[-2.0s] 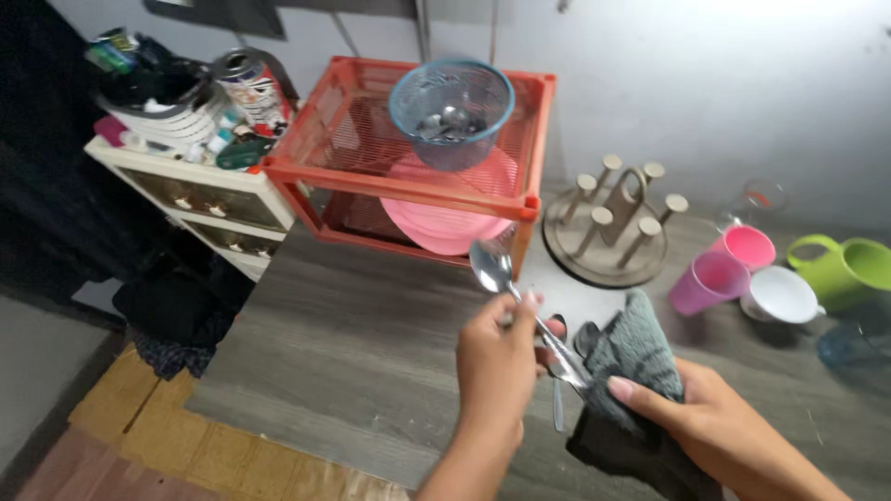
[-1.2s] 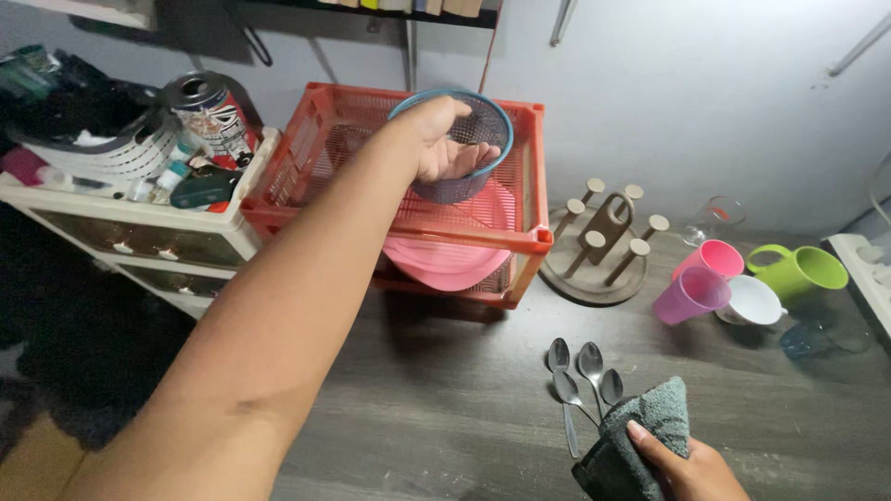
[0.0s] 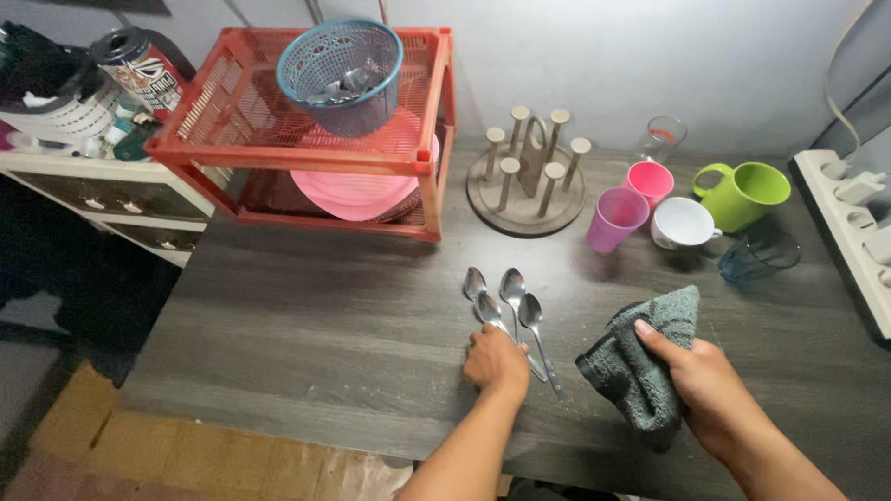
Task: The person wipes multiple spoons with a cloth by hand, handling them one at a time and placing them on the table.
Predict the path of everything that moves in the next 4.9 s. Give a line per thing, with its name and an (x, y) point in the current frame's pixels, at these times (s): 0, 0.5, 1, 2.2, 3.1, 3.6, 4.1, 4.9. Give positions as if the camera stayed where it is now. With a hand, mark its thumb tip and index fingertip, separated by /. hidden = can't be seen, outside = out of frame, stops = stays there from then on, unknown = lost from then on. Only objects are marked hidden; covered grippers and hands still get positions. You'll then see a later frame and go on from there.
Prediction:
grey-green cloth: (640, 362) (678, 348) (638, 297) (585, 264) (589, 205) (610, 245) (556, 282) (598, 272)
metal spoon: (515, 317) (538, 317) (565, 263) (497, 263) (549, 229) (526, 263) (505, 269) (515, 269)
left hand: (523, 346)/(491, 338) (535, 337)/(526, 336) (550, 298)/(549, 305) (472, 285)/(479, 298) (534, 241)/(541, 252) (491, 284)/(490, 296) (473, 269)/(489, 270) (469, 264)/(477, 266)
right hand: (643, 326)/(627, 343) (745, 299)/(695, 298) (704, 260)/(651, 251) (577, 241)/(580, 243) (592, 165)/(582, 166) (598, 254)/(604, 251) (559, 310)/(541, 286) (587, 290)/(589, 274)

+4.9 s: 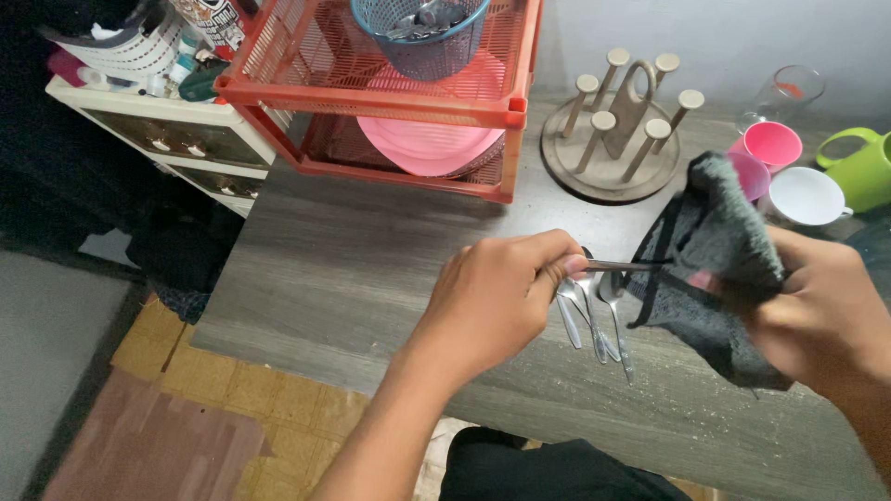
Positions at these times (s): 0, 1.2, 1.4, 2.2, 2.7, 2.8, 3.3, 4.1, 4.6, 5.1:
grey-green cloth: (710, 264) (639, 294) (654, 280) (649, 290) (644, 307) (618, 313) (591, 302) (635, 247) (573, 294) (610, 297)
metal spoon: (626, 266) (620, 224) (647, 219) (594, 284) (592, 290) (578, 297) (588, 264) (577, 268) (557, 278) (555, 298)
left hand: (575, 261)/(579, 261) (625, 225)/(622, 172) (589, 254)/(558, 238) (543, 316)/(537, 312) (527, 338)/(528, 336) (529, 338)/(530, 339) (536, 315)/(530, 311) (523, 315)/(520, 310) (520, 322)/(517, 323) (524, 329)/(520, 318)
right hand: (695, 285)/(697, 266) (600, 311)/(591, 287) (625, 271)/(620, 266) (656, 262)/(655, 255) (710, 255)/(675, 234) (693, 263)/(643, 252) (579, 282)/(572, 284) (678, 184)/(661, 171) (596, 267)/(559, 274) (617, 253)/(604, 256)

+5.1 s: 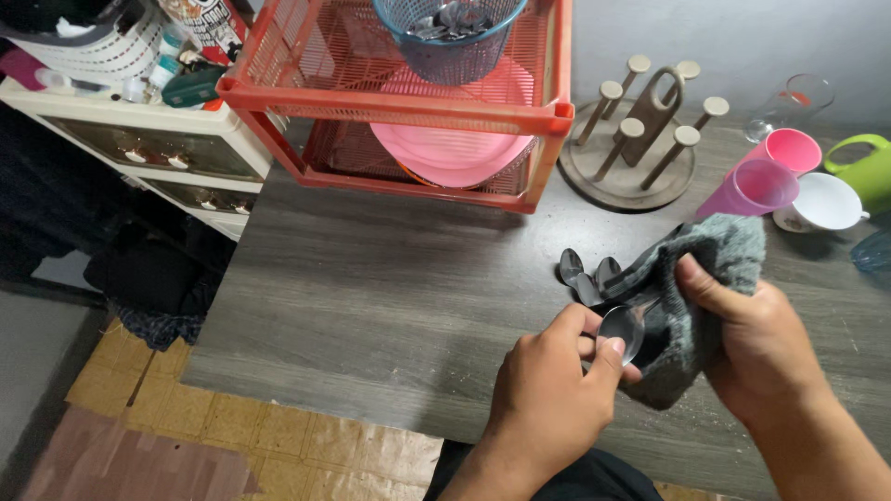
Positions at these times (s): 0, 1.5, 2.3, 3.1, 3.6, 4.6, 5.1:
grey-green cloth: (682, 306) (672, 285) (736, 274) (700, 312) (668, 343) (713, 279) (755, 282)
metal spoon: (646, 309) (636, 293) (659, 299) (729, 258) (679, 261) (711, 269) (745, 292)
left hand: (617, 343)/(602, 331) (618, 316)/(605, 315) (598, 344)/(590, 332) (653, 317)/(636, 321) (631, 328)/(632, 332) (709, 311)/(678, 302) (735, 325)/(704, 315)
right hand: (691, 262)/(669, 265) (671, 266)/(656, 265) (781, 228)/(764, 206) (735, 287)/(675, 291) (734, 300)/(653, 307) (716, 272)/(690, 274) (780, 240)/(747, 243)

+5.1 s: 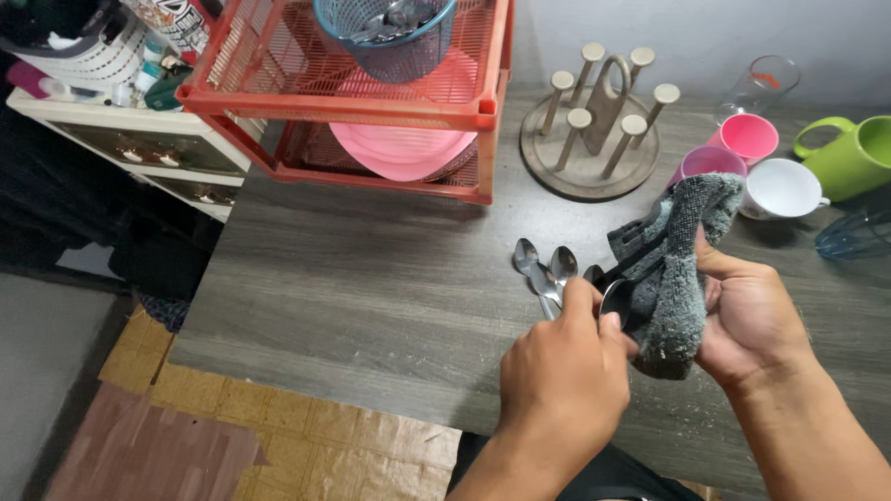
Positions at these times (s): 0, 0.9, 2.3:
grey-green cloth: (675, 271) (697, 269) (669, 264)
metal spoon: (633, 285) (677, 216) (618, 288)
left hand: (617, 320)/(598, 309) (623, 276)/(607, 270) (591, 321)/(601, 316)
right hand: (700, 227)/(667, 231) (741, 241)/(672, 230) (692, 233)/(664, 235)

